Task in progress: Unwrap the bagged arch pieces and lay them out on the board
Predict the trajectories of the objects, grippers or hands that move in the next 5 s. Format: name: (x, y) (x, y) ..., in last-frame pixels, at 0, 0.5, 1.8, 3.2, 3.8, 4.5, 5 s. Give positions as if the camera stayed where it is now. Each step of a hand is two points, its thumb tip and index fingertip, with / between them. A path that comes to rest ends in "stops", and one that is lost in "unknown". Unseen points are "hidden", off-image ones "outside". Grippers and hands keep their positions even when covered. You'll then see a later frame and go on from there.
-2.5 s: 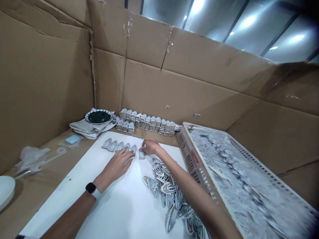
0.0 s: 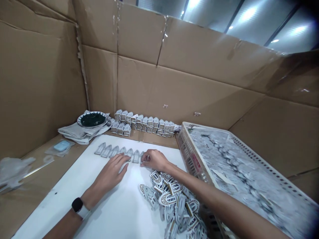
grey-white arch piece: hidden (143, 192) (145, 158) (152, 161) stops
left hand: (127, 165)/(130, 159) (128, 164)/(131, 159) (135, 164)/(135, 156) (143, 177)/(146, 165) (142, 177)/(146, 164) (142, 176)/(146, 163) (140, 172)/(144, 163)
right hand: (142, 165)/(143, 162) (137, 208)/(141, 185) (146, 152)/(145, 148) (148, 155)/(148, 153) (151, 169)/(152, 154) (157, 168)/(155, 158) (165, 173)/(164, 167)

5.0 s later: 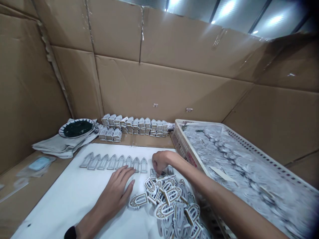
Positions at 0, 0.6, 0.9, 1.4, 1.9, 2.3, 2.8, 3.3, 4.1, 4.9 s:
grey-white arch piece: (154, 173) (153, 166) (152, 159) (153, 163) (152, 165) stops
right hand: (160, 179)/(159, 173) (159, 172)/(155, 166) (157, 162)/(151, 157) (152, 168)/(152, 158) (153, 168)/(153, 156) (167, 176)/(169, 167) (164, 170)/(163, 163) (166, 171)/(166, 161) (163, 158)/(166, 156) (159, 172)/(166, 163)

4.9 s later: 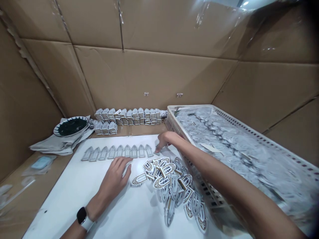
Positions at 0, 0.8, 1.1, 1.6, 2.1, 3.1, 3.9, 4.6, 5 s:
grey-white arch piece: hidden hidden hidden hidden (147, 149) (107, 178) (77, 172) stops
white arch piece with gold trim: (140, 179) (140, 179) (140, 179) (140, 179) (140, 179) (140, 179) (139, 182) (133, 186) (130, 184)
left hand: (130, 167)/(133, 161) (130, 167)/(133, 162) (130, 167)/(133, 162) (130, 167)/(133, 162) (132, 162)/(136, 160) (112, 174)/(107, 172) (79, 169)/(74, 169) (123, 190)/(119, 191) (127, 197)/(133, 185)
right hand: (156, 155)/(162, 148) (156, 154)/(157, 146) (150, 155)/(156, 149) (150, 154)/(156, 146) (140, 146)/(134, 146) (115, 177)/(118, 175) (143, 187)/(136, 174) (128, 188)/(128, 178) (125, 180)/(124, 180)

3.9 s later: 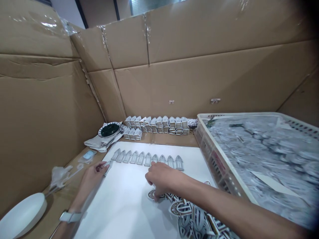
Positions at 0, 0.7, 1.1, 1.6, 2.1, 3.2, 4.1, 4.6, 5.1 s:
white arch piece with gold trim: (156, 195) (149, 197) (145, 194) (140, 194) (112, 177) (114, 170) stops
grey-white arch piece: hidden hidden hidden hidden hidden hidden (132, 187) (122, 182) (121, 175)
left hand: (109, 165)/(106, 164) (137, 197)/(134, 197) (140, 207)/(146, 197) (133, 208)/(135, 195) (112, 181)/(109, 179) (113, 177)/(112, 175) (138, 188)/(139, 183) (120, 190)/(119, 187) (122, 185)/(123, 183)
right hand: (158, 202)/(153, 185) (143, 197)/(145, 186) (141, 188)/(140, 188) (138, 179)/(140, 189) (140, 176)/(140, 173) unknown

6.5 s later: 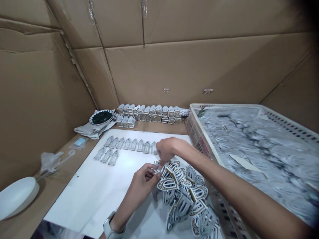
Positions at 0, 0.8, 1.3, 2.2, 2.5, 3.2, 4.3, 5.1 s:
grey-white arch piece: (159, 171) (124, 165) (121, 158) stops
grey-white arch piece: hidden (160, 164) (160, 164) (161, 165) (152, 162) (135, 165) (128, 159) (128, 159)
white arch piece with gold trim: hidden hidden hidden hidden hidden hidden (159, 163) (141, 182)
left hand: (161, 172)/(158, 170) (117, 177)/(124, 173) (115, 169)/(122, 166) (156, 164)/(155, 161) (146, 160)/(148, 159) (107, 164)/(108, 162) (121, 181)/(127, 177) (138, 190)/(140, 181)
right hand: (160, 172)/(161, 159) (146, 146)/(145, 140) (151, 138)/(149, 139) (153, 136)/(149, 136) (154, 153)/(149, 154) (137, 167)/(136, 163) (163, 161)/(165, 160) (148, 180)/(148, 175)

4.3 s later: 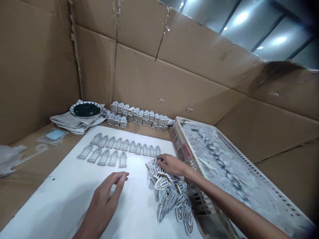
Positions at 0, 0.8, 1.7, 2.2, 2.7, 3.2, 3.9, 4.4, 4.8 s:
white arch piece with gold trim: (152, 163) (138, 181) (141, 162) (131, 163) (130, 161) stops
grey-white arch piece: hidden hidden (145, 180) (145, 180) (145, 180) (144, 179) (143, 171) (142, 167) (138, 163)
left hand: (125, 180)/(127, 176) (134, 189)/(137, 180) (128, 167)/(129, 164) (123, 170)/(125, 165) (124, 171)/(127, 166) (144, 181)/(146, 176) (144, 174)/(141, 171) (142, 174)/(141, 171) (141, 171)/(139, 168)
right hand: (158, 162)/(157, 161) (147, 179)/(144, 174) (142, 159)/(138, 155) (132, 161)/(134, 154) (133, 157)/(134, 152) (142, 144)/(142, 140) (146, 140)/(146, 134) (146, 139)/(147, 132) (147, 139)/(147, 132)

